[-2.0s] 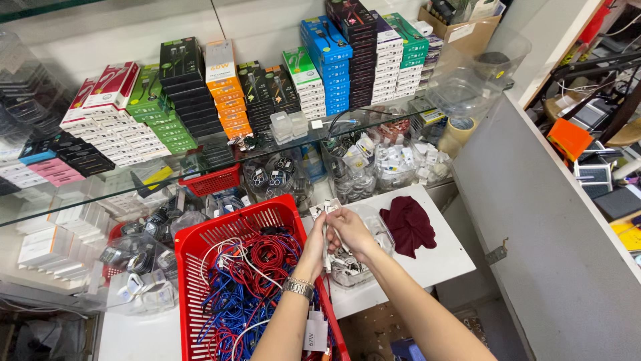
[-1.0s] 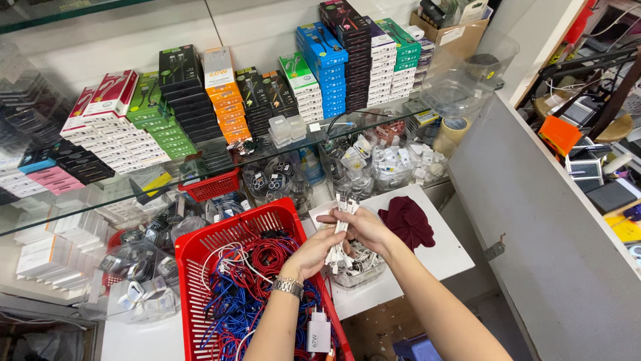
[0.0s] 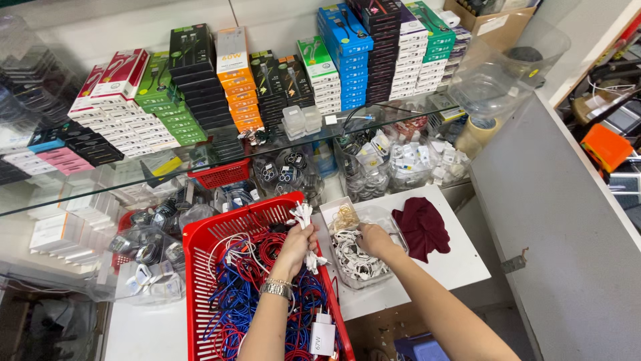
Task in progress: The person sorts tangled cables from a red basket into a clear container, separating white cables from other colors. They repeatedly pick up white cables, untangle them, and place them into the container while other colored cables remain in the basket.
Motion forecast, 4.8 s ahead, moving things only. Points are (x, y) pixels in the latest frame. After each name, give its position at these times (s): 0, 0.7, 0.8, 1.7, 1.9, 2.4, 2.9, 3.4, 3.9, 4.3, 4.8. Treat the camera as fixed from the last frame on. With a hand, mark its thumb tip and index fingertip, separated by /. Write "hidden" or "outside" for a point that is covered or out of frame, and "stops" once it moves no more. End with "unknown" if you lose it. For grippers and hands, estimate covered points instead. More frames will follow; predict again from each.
bundle of short white cables: (306, 238) (316, 240) (314, 242) (336, 229) (338, 227) (345, 223) (340, 226) (321, 232) (305, 237) (306, 236) (324, 226)
left hand: (312, 225)/(320, 230) (320, 230)/(328, 235) (318, 231)/(325, 236) (338, 218)/(351, 224) (346, 224)/(352, 226) (352, 227)/(358, 221) (340, 226)/(347, 218) (323, 223)/(331, 222) (307, 228)/(316, 222) (308, 227)/(317, 220) (330, 216)/(336, 220)
right hand: (357, 241)/(361, 232) (355, 252)/(350, 245) (356, 243)/(357, 241) (350, 245)/(340, 237) (353, 241)/(348, 236) (355, 218)/(354, 223) (347, 219)/(348, 220) (352, 219)/(355, 221) (346, 266)/(345, 249) (358, 235)/(360, 233) (343, 235)/(342, 237)

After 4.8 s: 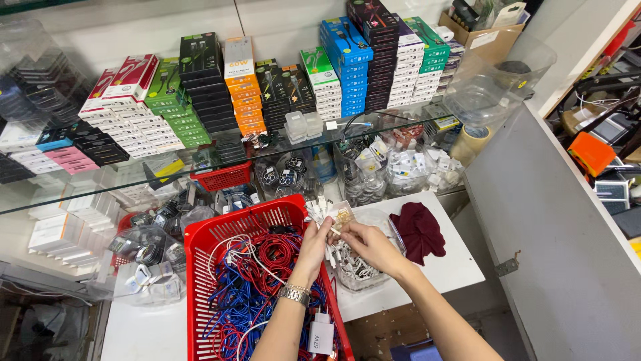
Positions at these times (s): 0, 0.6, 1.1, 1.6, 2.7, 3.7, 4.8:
bundle of short white cables: (324, 227) (326, 228) (297, 233) (312, 244) (293, 239) (319, 245) (324, 237)
left hand: (330, 217)/(335, 222) (328, 226)/(337, 223) (292, 221)/(300, 224) (310, 228)/(318, 234) (286, 223)/(295, 226) (321, 229)/(324, 234) (330, 218)/(332, 223)
right hand: (343, 235)/(341, 237) (332, 231)/(338, 229) (348, 249)/(347, 245) (345, 221)/(346, 224) (361, 245)/(358, 240) (359, 233)/(367, 233) (345, 230)/(341, 236)

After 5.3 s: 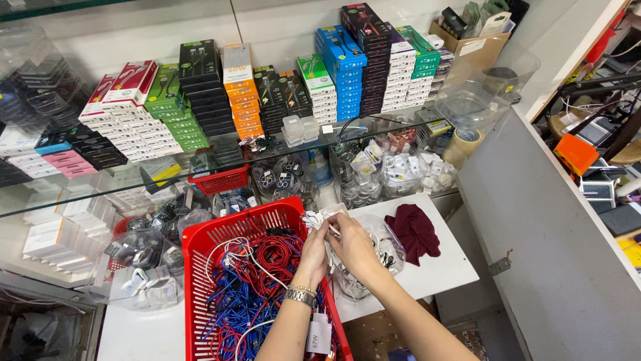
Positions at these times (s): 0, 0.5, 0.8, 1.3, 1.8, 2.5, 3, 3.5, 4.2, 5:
bundle of short white cables: (324, 231) (316, 236) (292, 233) (301, 238) (331, 242) (317, 236) (304, 243) (309, 244) (330, 238) (326, 230)
left hand: (325, 223)/(331, 222) (312, 223)/(316, 223) (289, 217)/(294, 217) (300, 222)/(305, 223) (314, 220)/(339, 231) (316, 218)/(322, 219) (303, 223)/(308, 227) (307, 225)/(312, 228) (317, 217)/(337, 219) (331, 219)/(336, 223)
right hand: (329, 233)/(332, 219) (333, 228)/(334, 216) (342, 237)/(336, 236) (356, 237)/(351, 236) (336, 223)/(326, 203) (334, 238)/(337, 207) (345, 261)/(341, 259) (347, 259)/(343, 254) (327, 234)/(332, 228) (331, 211)/(334, 207)

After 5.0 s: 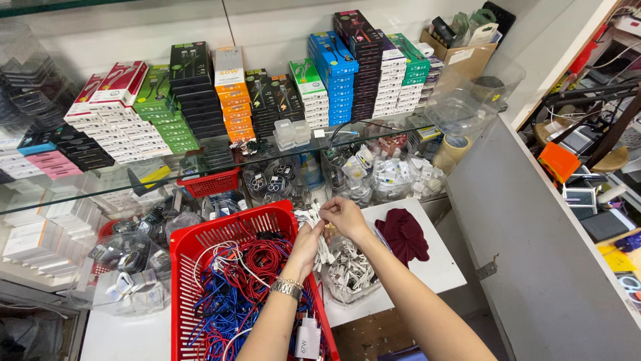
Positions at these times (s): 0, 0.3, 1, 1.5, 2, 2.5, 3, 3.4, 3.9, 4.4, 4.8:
bundle of short white cables: (317, 233) (322, 236) (341, 236) (312, 232) (309, 240) (310, 243) (311, 247) (307, 245) (314, 243) (321, 247) (328, 242)
left hand: (322, 222)/(326, 225) (328, 221)/(333, 225) (350, 227)/(354, 234) (316, 217)/(325, 223) (313, 224)/(322, 230) (312, 227)/(322, 232) (313, 230)/(321, 235) (308, 231)/(316, 233) (315, 230)/(322, 228) (328, 232)/(333, 234) (339, 236)/(340, 240)
right hand: (322, 213)/(325, 209) (322, 212)/(329, 200) (337, 216)/(339, 202) (363, 262)/(369, 253) (347, 252)/(350, 241) (360, 250)/(356, 247) (358, 271)/(361, 261) (359, 257)/(364, 251) (338, 218)/(340, 220) (325, 233)/(330, 228) (319, 219)/(309, 226)

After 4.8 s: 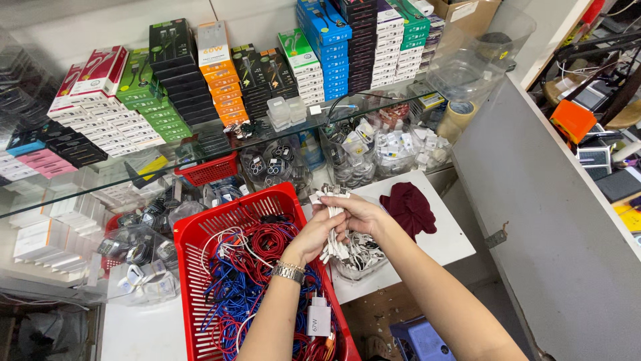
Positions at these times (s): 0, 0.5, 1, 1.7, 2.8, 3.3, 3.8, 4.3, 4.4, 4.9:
bundle of short white cables: (333, 221) (342, 210) (325, 219) (326, 225) (324, 231) (318, 226) (305, 233) (312, 236) (321, 235) (319, 228)
left hand: (343, 214)/(345, 218) (348, 211)/(352, 220) (326, 207)/(319, 220) (330, 215)/(342, 214) (305, 203)/(333, 211) (317, 207)/(328, 206) (299, 210)/(304, 214) (308, 212)/(313, 218) (319, 211)/(324, 216) (317, 207)/(328, 205)
right hand: (321, 198)/(313, 206) (334, 188)/(335, 174) (344, 193)/(333, 196) (334, 203)/(335, 211) (322, 186)/(326, 184) (329, 233)/(332, 232) (360, 237)/(359, 231) (359, 222)/(364, 217) (351, 213)/(361, 212) (324, 221)/(329, 213)

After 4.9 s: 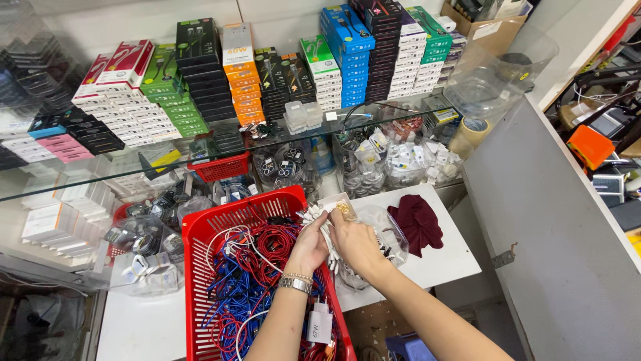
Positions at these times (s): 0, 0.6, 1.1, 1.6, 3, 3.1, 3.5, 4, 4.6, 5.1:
bundle of short white cables: (324, 233) (308, 229) (307, 232) (318, 229) (307, 241) (309, 242) (324, 236) (313, 230) (307, 234) (328, 240)
left hand: (324, 211)/(335, 210) (298, 210)/(304, 213) (305, 212)/(312, 216) (324, 210)/(325, 216) (298, 220)/(303, 223) (302, 221)/(306, 224) (325, 212)/(332, 219) (306, 208)/(317, 212) (296, 210)/(302, 218) (330, 212)/(334, 221)
right hand: (331, 226)/(336, 218) (366, 224)/(367, 221) (355, 239)/(364, 236) (336, 221)/(332, 221) (366, 235)/(367, 234) (367, 230)/(370, 227) (346, 209)/(348, 211) (324, 224)/(325, 225) (367, 250)/(362, 247) (349, 219)/(351, 216)

